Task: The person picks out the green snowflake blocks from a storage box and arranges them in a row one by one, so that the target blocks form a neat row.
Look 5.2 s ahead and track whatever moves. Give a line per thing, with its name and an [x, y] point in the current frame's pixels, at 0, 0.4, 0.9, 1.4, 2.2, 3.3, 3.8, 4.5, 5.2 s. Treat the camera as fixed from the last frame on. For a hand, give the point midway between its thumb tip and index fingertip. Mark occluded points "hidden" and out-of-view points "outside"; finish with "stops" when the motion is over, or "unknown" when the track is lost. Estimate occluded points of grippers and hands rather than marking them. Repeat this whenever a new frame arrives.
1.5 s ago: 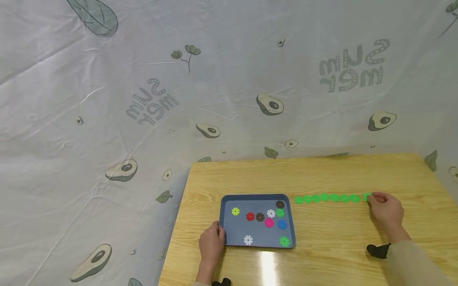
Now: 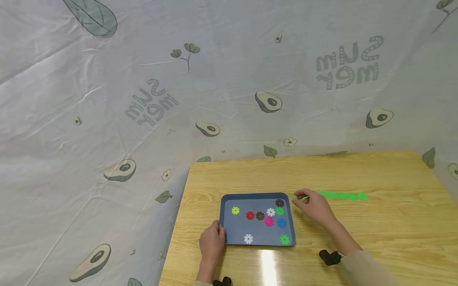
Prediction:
green snowflake block: [280, 211] [280, 211] hidden hidden [284, 203] [376, 191] [376, 198] stops
right hand: [298, 198] [279, 208] [282, 208] [283, 209] [287, 203] [380, 189] [383, 195] [380, 195] [344, 188]

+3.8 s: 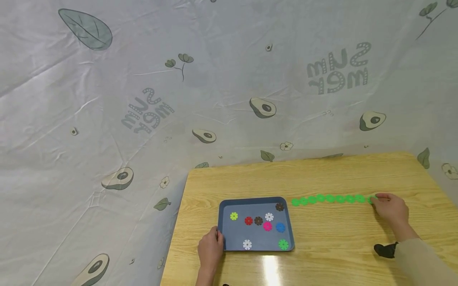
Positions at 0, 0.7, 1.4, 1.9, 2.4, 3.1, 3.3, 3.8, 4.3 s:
green snowflake block: [283, 244] [283, 244] [283, 244] [283, 244] [283, 244] [281, 242] [281, 241] [310, 199] [381, 195]
right hand: [379, 197] [376, 197] [340, 190] [285, 216] [282, 240] [286, 243] [283, 243] [314, 200] [385, 194]

